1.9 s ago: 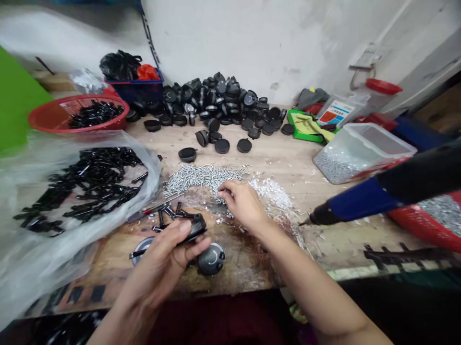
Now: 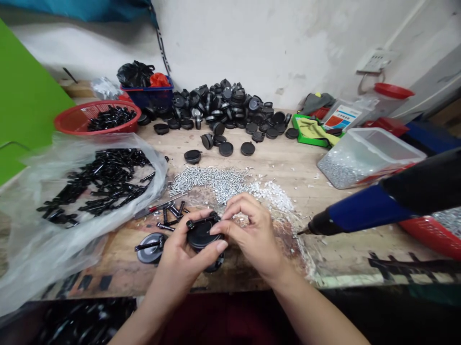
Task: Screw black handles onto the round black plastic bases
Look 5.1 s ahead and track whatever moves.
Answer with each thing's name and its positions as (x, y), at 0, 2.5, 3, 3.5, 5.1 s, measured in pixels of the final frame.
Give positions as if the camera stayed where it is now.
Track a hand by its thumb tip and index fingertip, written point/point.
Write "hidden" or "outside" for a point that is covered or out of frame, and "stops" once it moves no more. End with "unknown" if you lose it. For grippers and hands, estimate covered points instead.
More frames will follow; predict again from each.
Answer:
blue and black electric screwdriver: (389, 199) hidden (401, 336) (385, 333) (379, 171)
round black base with handle: (203, 234) (228, 247) (231, 247) (231, 250) (147, 254)
round black base with handle: (180, 255) (180, 255) (180, 255) (180, 255) (160, 264)
left hand: (225, 240)/(208, 215) (244, 246)/(238, 241) (250, 247)/(239, 241) (253, 251)/(241, 248) (138, 260)/(142, 253)

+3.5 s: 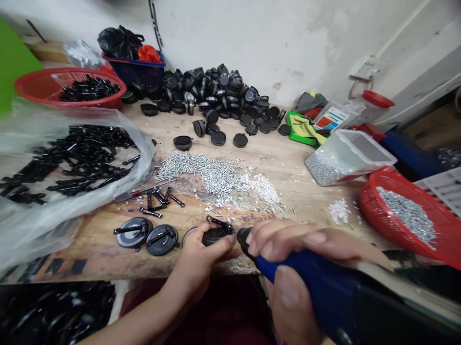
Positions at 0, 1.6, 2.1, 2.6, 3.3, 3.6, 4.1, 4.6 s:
blue and black electric screwdriver: (349, 295) (361, 157) stops
round black base with handle: (216, 235) (126, 238) hidden hidden hidden hidden hidden hidden
round black base with handle: (162, 240) (149, 245) hidden hidden hidden hidden hidden hidden
round black plastic base: (189, 237) (189, 237) (189, 237) (191, 251) (196, 247) stops
small black handle: hidden hidden hidden hidden hidden hidden (193, 192) (196, 203)
left hand: (238, 236)/(226, 234) (116, 243)/(122, 237) unknown
right hand: (286, 270)/(317, 248) (150, 246)/(149, 246) unknown

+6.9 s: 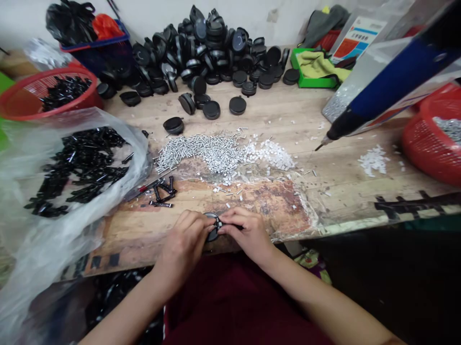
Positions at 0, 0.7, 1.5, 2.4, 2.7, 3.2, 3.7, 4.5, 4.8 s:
round black plastic base: (212, 228) (210, 226) (217, 232) (223, 207) (237, 196) (232, 197) (232, 200) (234, 207) (234, 207)
small black handle: (216, 223) (215, 223) hidden (217, 209) (240, 196) (235, 201) (235, 206) (233, 220) (230, 221)
left hand: (210, 229)/(216, 228) (207, 237)/(217, 230) (206, 232)/(207, 222) (205, 206)/(205, 201) (200, 172)/(202, 173) (212, 172)/(211, 176) (216, 176)/(214, 179) (219, 207)/(223, 205) (218, 212)/(227, 204)
right hand: (219, 228)/(215, 224) (218, 227)/(213, 227) (199, 263)/(204, 217) (227, 208)/(226, 189) (246, 194)/(246, 180) (243, 197)/(243, 182) (240, 200)/(239, 182) (240, 209)/(228, 187) (236, 211)/(230, 188)

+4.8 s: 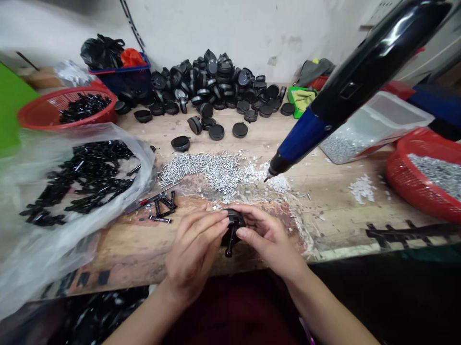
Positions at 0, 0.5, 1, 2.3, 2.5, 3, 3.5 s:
round black plastic base: (233, 226) (231, 227) (201, 227) (153, 218) (157, 220) (170, 225) (201, 231)
small black handle: (230, 242) (228, 242) (195, 232) (142, 213) (146, 214) (165, 215) (196, 220)
left hand: (220, 232)/(230, 225) (217, 236)/(230, 228) (211, 239)/(198, 209) (153, 216)/(157, 207) (158, 218)/(160, 207) (182, 226)/(176, 207) (216, 234)/(206, 211)
right hand: (237, 232)/(232, 209) (233, 232)/(230, 210) (204, 228)/(206, 215) (173, 181)/(168, 182) (167, 181)/(156, 183) (184, 212)/(179, 214) (212, 224)/(210, 198)

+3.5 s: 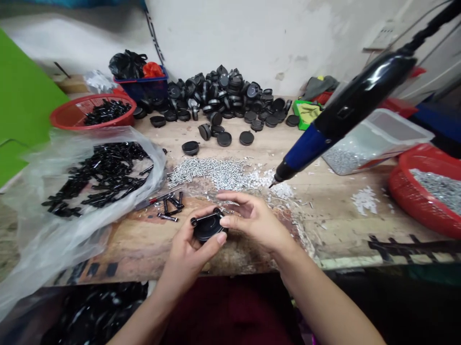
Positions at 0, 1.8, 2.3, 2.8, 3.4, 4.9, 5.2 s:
blue and black electric screwdriver: (331, 125) hidden (346, 215) (404, 100) stops
round black plastic base: (209, 227) (222, 237) (219, 251) (211, 249) (142, 258) (137, 223) (137, 223)
round black plastic base: (224, 139) (224, 139) (224, 139) (224, 139) (224, 139) (220, 136) (206, 161)
small black handle: (205, 217) (221, 228) (225, 241) (214, 238) hidden hidden hidden
left hand: (223, 231)/(214, 210) (239, 234)/(234, 227) (242, 256)/(234, 247) (230, 259)/(223, 237) (162, 254)/(157, 232) unknown

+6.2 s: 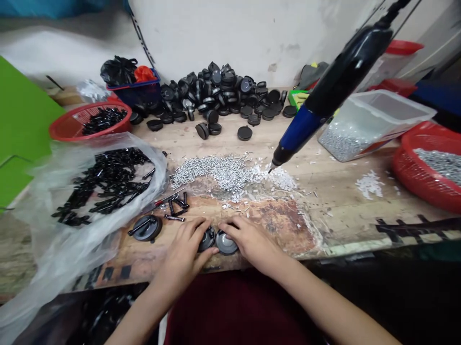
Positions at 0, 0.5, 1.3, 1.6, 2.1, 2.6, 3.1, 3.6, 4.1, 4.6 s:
round black plastic base: (206, 239) (203, 231) (208, 226) stops
round black plastic base: (227, 241) (229, 229) stops
small black handle: hidden hidden (187, 190) (192, 184) (210, 199) (216, 198) (217, 197) (215, 198) (222, 198) (226, 199)
left hand: (214, 245)/(212, 222) (211, 228)/(206, 210) (189, 191)/(186, 190) (199, 186)/(196, 183) (218, 200)/(216, 198) (223, 196)/(218, 190) (223, 199)/(219, 191) (222, 201)/(217, 192) (228, 202)/(223, 192) (234, 205)/(228, 196)
right hand: (232, 235)/(219, 226) (234, 220)/(234, 220) (264, 179)/(259, 180) (263, 179)/(258, 180) (265, 176)/(260, 174) (257, 175)/(254, 176) (249, 178)/(246, 181) (251, 179)/(244, 182) (246, 179)/(245, 174) (232, 197)/(228, 194)

